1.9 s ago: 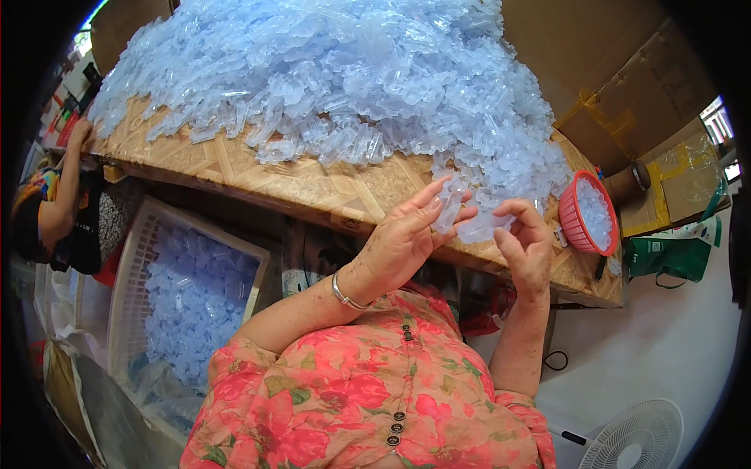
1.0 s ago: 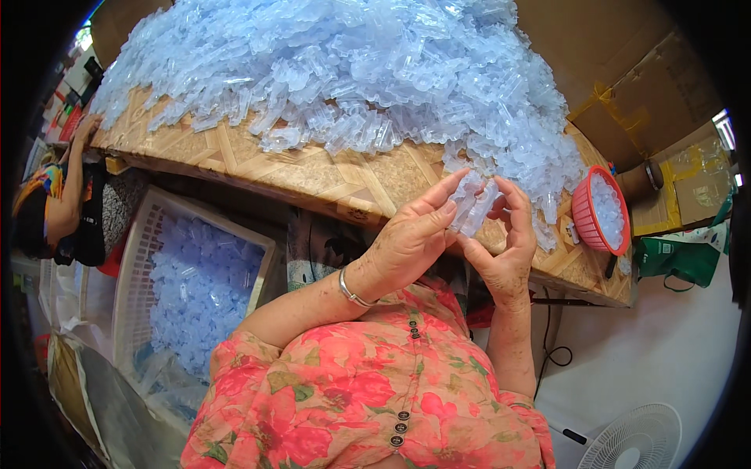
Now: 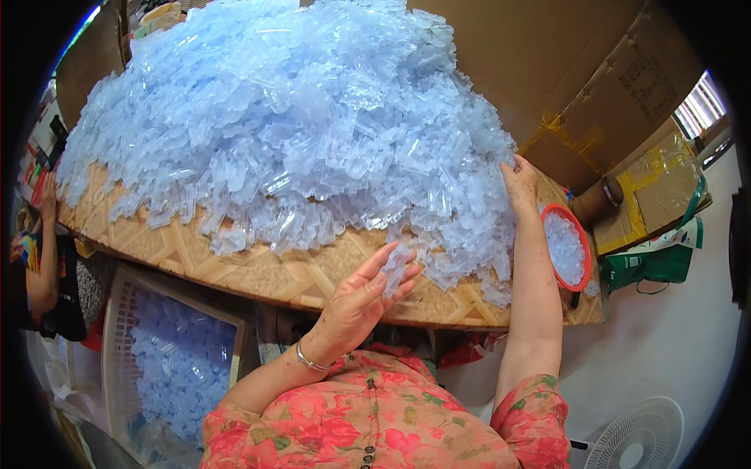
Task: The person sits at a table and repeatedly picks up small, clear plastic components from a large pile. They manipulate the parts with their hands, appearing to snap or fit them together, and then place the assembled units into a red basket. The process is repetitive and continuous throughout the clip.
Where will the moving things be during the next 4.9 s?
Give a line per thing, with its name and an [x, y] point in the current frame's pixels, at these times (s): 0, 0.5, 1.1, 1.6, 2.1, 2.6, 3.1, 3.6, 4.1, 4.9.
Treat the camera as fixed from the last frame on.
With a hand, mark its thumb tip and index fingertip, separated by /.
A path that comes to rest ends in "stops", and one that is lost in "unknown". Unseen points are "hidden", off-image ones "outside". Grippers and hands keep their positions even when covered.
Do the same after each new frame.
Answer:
clear plastic shell piece: [397, 267] [394, 259] [403, 268] [391, 258] [391, 268] [393, 273] [380, 278] [388, 293] [397, 310] [374, 286]
clear plastic part: hidden hidden hidden [450, 230] [415, 267] [428, 267] [436, 272] hidden hidden hidden
left hand: [385, 272]/[397, 244] [383, 260]/[398, 238] [393, 270]/[407, 245] [379, 260]/[392, 233] [374, 276]/[387, 244] [376, 277]/[393, 248] [362, 265]/[379, 253] [391, 311]/[395, 272] [398, 332]/[406, 295] [379, 300]/[378, 269]
right hand: [495, 162]/[513, 151] [490, 159]/[509, 151] [500, 139]/[489, 144] [462, 216]/[447, 210] [397, 286]/[422, 234] [424, 289]/[436, 247] [433, 287]/[434, 268] [432, 290]/[434, 268] [434, 304]/[432, 279] [427, 303]/[428, 294]

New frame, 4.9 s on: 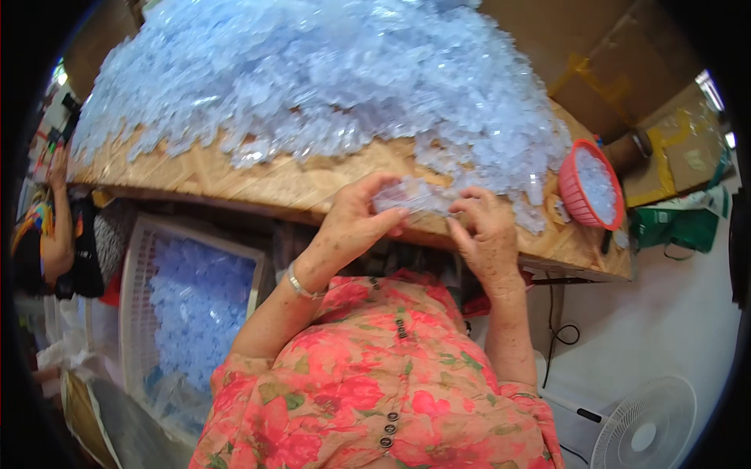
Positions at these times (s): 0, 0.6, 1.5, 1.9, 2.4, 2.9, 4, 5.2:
clear plastic shell piece: [401, 197] [393, 185] [413, 190] [415, 194] [431, 201] [422, 199] [473, 123] [464, 123]
clear plastic part: hidden [456, 201] [464, 188] [442, 198] [453, 201] [466, 196] hidden hidden
left hand: [407, 211]/[406, 181] [398, 195]/[392, 174] [419, 201]/[418, 165] [424, 209]/[424, 169] [430, 222]/[436, 178] [421, 212]/[426, 180] [460, 102]/[481, 104] [447, 107]/[464, 105]
right hand: [457, 222]/[459, 211] [456, 220]/[463, 208] [463, 210]/[476, 181] [441, 227]/[450, 194] [441, 224]/[462, 186] [491, 193]/[476, 174] [523, 91]/[534, 81] [498, 104]/[494, 94]

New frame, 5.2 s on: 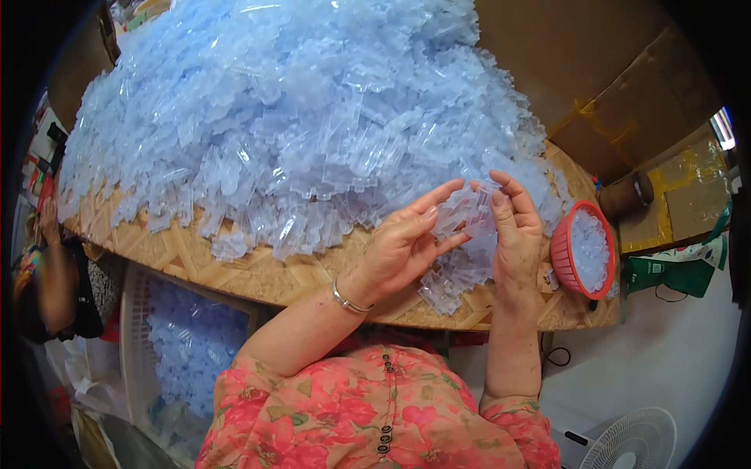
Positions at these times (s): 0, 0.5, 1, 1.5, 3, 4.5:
clear plastic part: [486, 199] [485, 209] [491, 215] [497, 238] hidden hidden
left hand: [435, 202]/[456, 185] [437, 205]/[461, 188] [438, 207]/[467, 196] [430, 201]/[461, 188] [430, 203]/[457, 193] [431, 203]/[456, 192]
right hand: [494, 191]/[491, 171] [463, 237]/[492, 177] [479, 239]/[497, 190] [516, 236]/[503, 216] [499, 244]/[492, 226] [535, 156]/[527, 152]

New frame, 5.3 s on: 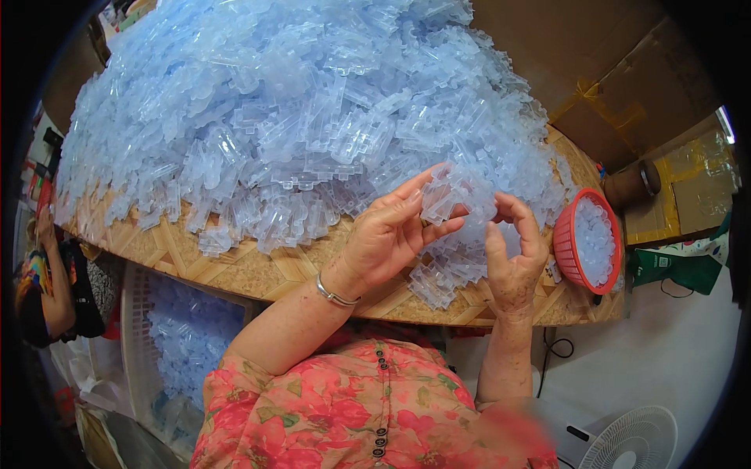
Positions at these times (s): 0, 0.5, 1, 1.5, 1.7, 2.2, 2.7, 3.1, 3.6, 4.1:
clear plastic shell piece: [440, 197] [444, 201] [449, 204] [448, 206] [447, 207] [454, 208] [430, 184] [440, 192] [454, 201] [442, 193]
clear plastic part: [476, 197] [470, 193] [488, 203] [465, 209] [463, 211] [478, 214] hidden hidden hidden hidden
left hand: [419, 189]/[445, 169] [427, 196]/[450, 173] [437, 205]/[454, 175] [432, 201]/[450, 180] [432, 205]/[449, 180] [436, 207]/[451, 180] [415, 189]/[432, 162] [429, 202]/[441, 167] [440, 210]/[453, 180] [430, 194]/[446, 168]
right hand: [488, 224]/[501, 198] [480, 222]/[493, 192] [481, 225]/[502, 187] [454, 246]/[490, 186] [444, 249]/[482, 181] [464, 240]/[490, 189] [468, 233]/[475, 217] [529, 114]/[537, 107] [539, 115]/[540, 114] [523, 162]/[527, 148]

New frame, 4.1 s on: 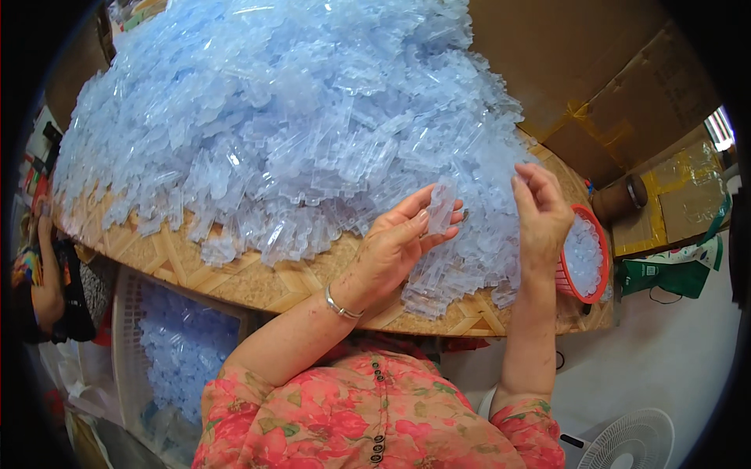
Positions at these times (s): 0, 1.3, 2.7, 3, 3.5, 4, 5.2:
clear plastic shell piece: [440, 210] [444, 219] [453, 235] [439, 248] [436, 255] [432, 251] [449, 236]
clear plastic part: hidden hidden [471, 214] [456, 235] [473, 262] [479, 232] hidden
left hand: [429, 211]/[444, 187] [434, 220]/[449, 193] [440, 238]/[447, 210] [424, 251]/[437, 220] [419, 256]/[441, 229] [416, 249]/[436, 222] [436, 234]/[452, 211]
right hand: [516, 181]/[519, 168] [516, 128]/[524, 129] [468, 245]/[478, 183] [437, 283]/[459, 204] [449, 293]/[481, 219] [498, 243]/[486, 208] [512, 131]/[513, 125]

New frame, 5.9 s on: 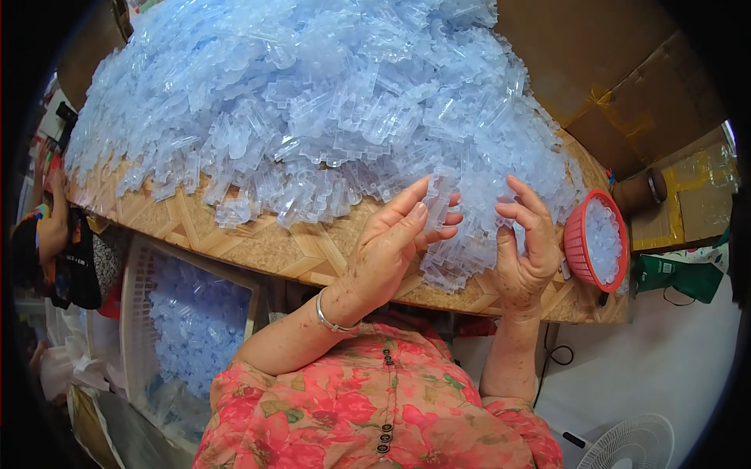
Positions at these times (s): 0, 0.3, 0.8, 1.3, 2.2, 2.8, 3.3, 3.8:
clear plastic shell piece: [439, 198] [443, 208] [448, 208] [475, 174] [473, 185] [475, 182] [482, 188] [463, 212]
clear plastic part: [492, 202] [465, 212] [464, 212] hidden hidden hidden hidden hidden
clear plastic part: hidden hidden hidden hidden hidden [549, 108] [507, 195] [483, 209]
left hand: [420, 203]/[439, 178] [430, 211]/[447, 185] [435, 210]/[448, 180] [467, 171]/[480, 155] [464, 180]/[481, 169] [463, 174]/[483, 164] [468, 175]/[488, 165] [445, 215]/[465, 188]
right hand: [501, 222]/[499, 207] [473, 243]/[462, 229] [462, 239]/[480, 202] [538, 119]/[542, 108] [513, 112]/[517, 107] [542, 108]/[541, 101] [503, 214]/[511, 212] [457, 238]/[487, 230]

